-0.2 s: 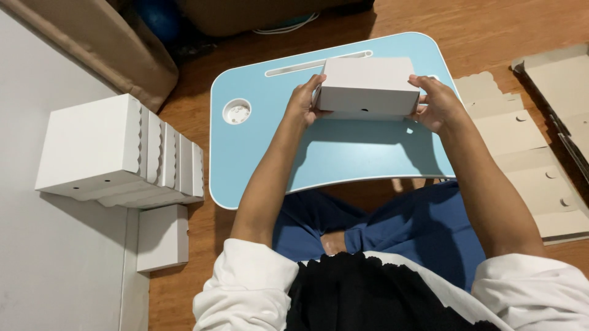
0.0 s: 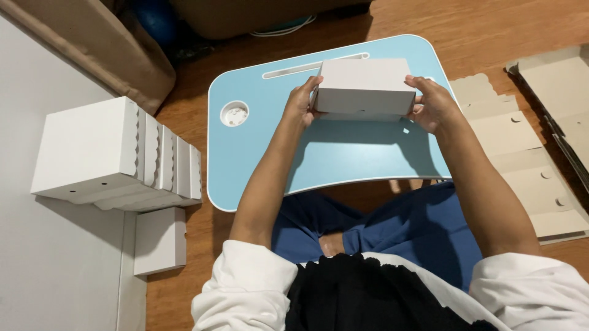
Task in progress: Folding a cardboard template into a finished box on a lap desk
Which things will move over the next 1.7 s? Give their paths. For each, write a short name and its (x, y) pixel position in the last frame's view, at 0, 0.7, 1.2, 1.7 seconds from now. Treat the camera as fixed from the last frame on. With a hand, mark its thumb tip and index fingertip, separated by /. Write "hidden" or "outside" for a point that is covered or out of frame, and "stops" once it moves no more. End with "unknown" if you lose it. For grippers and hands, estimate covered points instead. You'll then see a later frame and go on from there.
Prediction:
white cardboard box: (364, 88) (356, 87) (348, 87) (343, 85)
left hand: (324, 74)/(316, 83) (324, 73)/(302, 58) (334, 84)/(317, 66) (322, 88)/(312, 68)
right hand: (408, 77)/(413, 80) (400, 67)/(407, 56) (360, 79)/(370, 57) (340, 79)/(343, 62)

